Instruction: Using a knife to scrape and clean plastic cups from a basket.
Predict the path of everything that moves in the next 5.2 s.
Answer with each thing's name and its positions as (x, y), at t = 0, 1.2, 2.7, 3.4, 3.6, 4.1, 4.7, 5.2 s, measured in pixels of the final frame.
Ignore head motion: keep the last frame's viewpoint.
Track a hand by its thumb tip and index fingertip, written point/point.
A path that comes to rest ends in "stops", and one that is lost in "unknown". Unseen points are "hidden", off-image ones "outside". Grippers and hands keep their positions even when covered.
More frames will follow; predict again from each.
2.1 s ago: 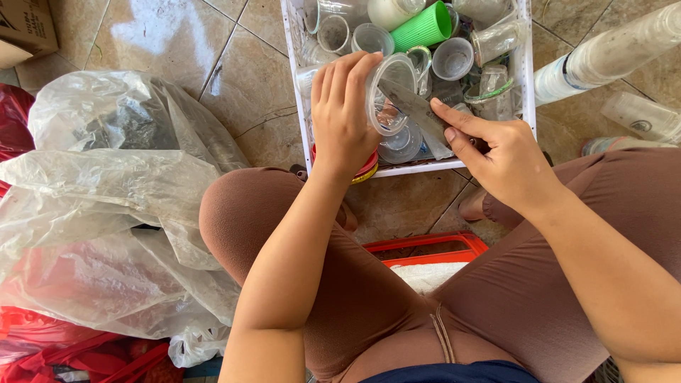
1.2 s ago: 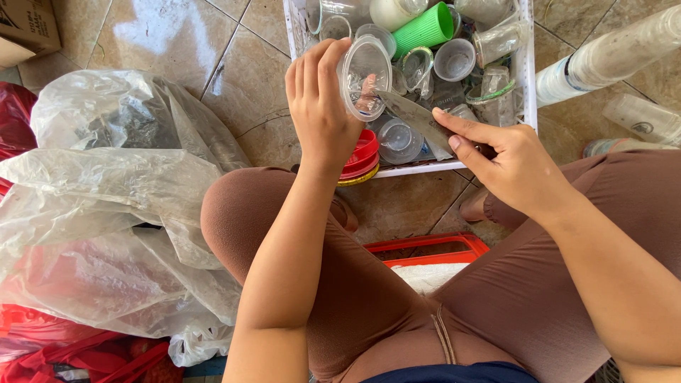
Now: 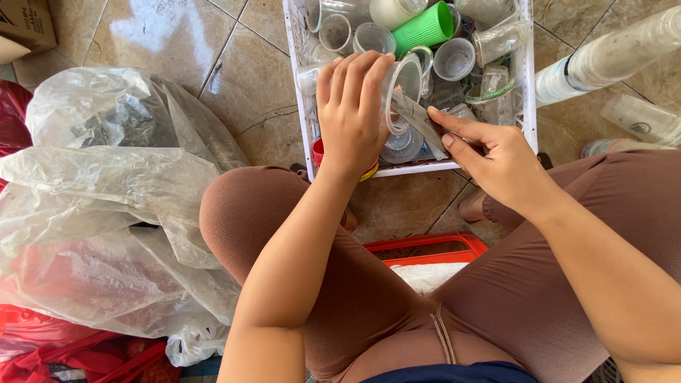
clear plastic cup: (396, 94) (371, 71) (393, 88) (367, 142) (369, 134) (388, 84) (443, 133) (461, 151)
metal knife: (438, 132) (437, 128) (444, 118) (472, 103) (472, 106) (484, 93) (482, 99) (495, 92)
left hand: (370, 86)/(388, 56) (379, 75)/(354, 36) (399, 95)/(388, 54) (377, 171)/(350, 122) (376, 163)/(357, 115) (407, 107)/(381, 51) (453, 155)/(440, 102) (470, 165)/(468, 119)
right hand: (448, 142)/(431, 118) (452, 141)/(435, 113) (462, 132)/(444, 104) (489, 120)/(473, 93) (490, 121)/(475, 95) (494, 105)/(495, 101) (447, 139)/(477, 98) (454, 131)/(494, 90)

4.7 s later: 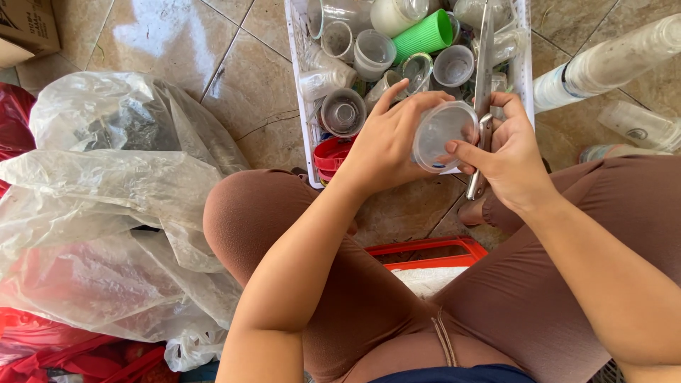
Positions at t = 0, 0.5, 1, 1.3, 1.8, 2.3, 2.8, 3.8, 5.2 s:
clear plastic cup: (444, 137) (462, 155) (466, 157) (466, 157) (390, 82) (421, 110) (423, 117) (401, 99) (388, 90)
metal knife: (482, 104) (494, 97) (499, 96) (498, 95) (479, 91) (465, 123) (469, 122) (452, 124) (447, 129)
left hand: (454, 159)/(440, 107) (470, 169)/(468, 123) (472, 169)/(472, 126) (473, 167)/(472, 125) (409, 106)/(381, 53) (409, 139)/(430, 81) (413, 142)/(433, 87) (411, 118)/(405, 59) (390, 115)/(382, 52)
right hand: (447, 143)/(477, 103) (455, 135)/(494, 95) (462, 126)/(498, 93) (464, 124)/(497, 92) (494, 118)/(496, 102) (474, 126)/(475, 119) (476, 123)/(478, 115) (473, 133)/(453, 109) (470, 142)/(449, 119)

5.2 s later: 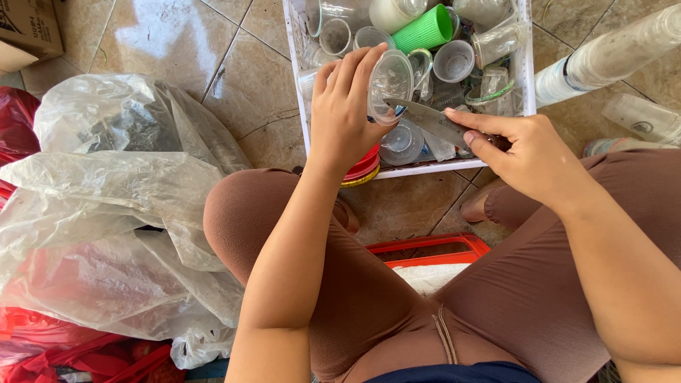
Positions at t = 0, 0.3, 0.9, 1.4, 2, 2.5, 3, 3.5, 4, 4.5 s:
clear plastic cup: (387, 87) (389, 87) (415, 99) (398, 92) (397, 89) (407, 63) (402, 67) (412, 78) (408, 94) (408, 99)
metal knife: (448, 127) (446, 126) (449, 126) (440, 127) (443, 128) (449, 94) (459, 105) (464, 115) (468, 122) (459, 123)
left hand: (390, 113)/(381, 49) (395, 113)/(383, 48) (424, 120)/(414, 61) (409, 106)/(391, 55) (406, 101)/(386, 55) (411, 78)/(393, 29) (413, 76)/(385, 34) (421, 114)/(404, 41) (422, 116)/(394, 65) (418, 118)/(403, 68)
right hand: (471, 139)/(450, 116) (466, 140)/(447, 115) (457, 138)/(440, 111) (462, 138)/(444, 116) (463, 136)/(446, 113) (470, 107)/(452, 80) (478, 117)/(458, 92) (486, 125)/(464, 102) (489, 130)/(467, 107) (481, 131)/(459, 110)

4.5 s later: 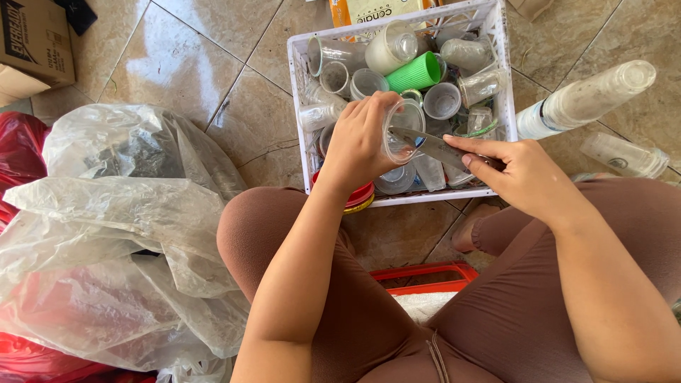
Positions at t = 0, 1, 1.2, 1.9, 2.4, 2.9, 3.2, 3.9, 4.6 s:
clear plastic cup: (401, 131) (397, 125) (397, 123) (391, 119) (400, 124) (387, 117) (380, 112) (395, 120) (377, 110)
metal knife: (447, 153) (443, 152) (444, 151) (450, 154) (442, 153) (440, 153) (440, 153) (434, 155) (425, 160)
left hand: (410, 148)/(396, 104) (408, 135)/(386, 101) (409, 131)/(385, 99) (400, 129)/(378, 92) (416, 129)/(391, 96) (403, 118)/(373, 90) (400, 113)/(366, 87) (413, 117)/(383, 93) (397, 103)/(364, 85)
right hand: (466, 161)/(446, 142) (461, 159)/(442, 137) (462, 159)/(442, 136) (470, 162)/(450, 142) (459, 165)/(441, 146) (464, 166)/(444, 147) (461, 166)/(440, 145) (452, 163)/(435, 142) (448, 169)/(430, 149)

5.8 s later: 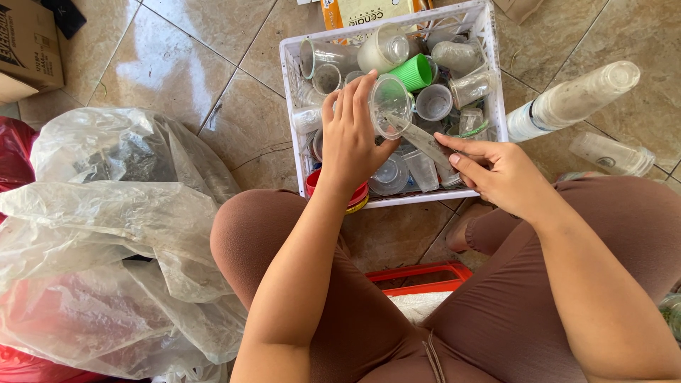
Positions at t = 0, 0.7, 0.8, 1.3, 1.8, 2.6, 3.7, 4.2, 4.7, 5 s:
clear plastic cup: (388, 107) (386, 107) (386, 107) (388, 107) (388, 107) (388, 108) (391, 120) (374, 112) (389, 118) (382, 115)
left hand: (389, 129)/(373, 73) (390, 126)/(372, 73) (390, 126)/(373, 73) (390, 127)/(375, 73) (397, 129)/(372, 73) (400, 129)/(373, 73) (397, 126)/(383, 88) (381, 116)/(362, 83) (401, 119)/(378, 89) (397, 114)/(370, 86)
right hand: (457, 159)/(441, 138) (456, 160)/(440, 139) (456, 160)/(440, 139) (457, 161)/(441, 138) (456, 160)/(439, 137) (453, 160)/(436, 136) (454, 160)/(437, 136) (454, 161)/(435, 139) (449, 165)/(432, 147) (448, 168)/(431, 149)

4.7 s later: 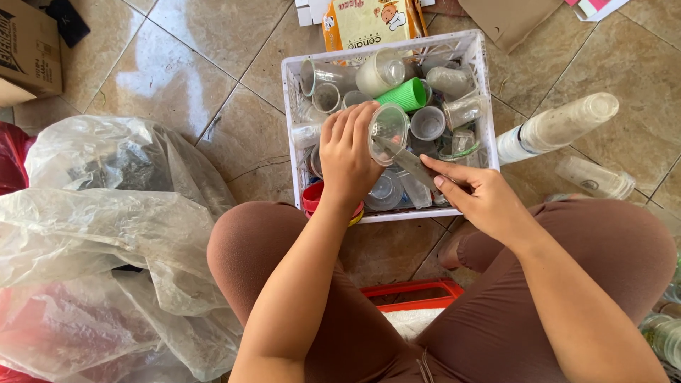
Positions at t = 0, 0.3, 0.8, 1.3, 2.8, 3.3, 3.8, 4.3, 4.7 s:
clear plastic cup: (386, 134) (381, 131) (375, 126) (401, 149) hidden hidden (322, 312) (382, 135) (392, 139)
metal knife: (425, 173) (423, 174) (439, 168) (458, 153) (485, 153) (485, 153) (506, 135) (463, 119) (456, 115)
left hand: (398, 135)/(377, 106) (394, 131)/(369, 103) (390, 126)/(362, 100) (414, 139)/(401, 118) unknown
right hand: (443, 181)/(426, 164) (442, 183)/(426, 165) (451, 174)/(438, 149) (427, 176)/(460, 126) (455, 136)/(497, 125) (460, 129)/(500, 123) (483, 132)/(506, 117) (433, 139)/(433, 112) (426, 141)/(427, 113)

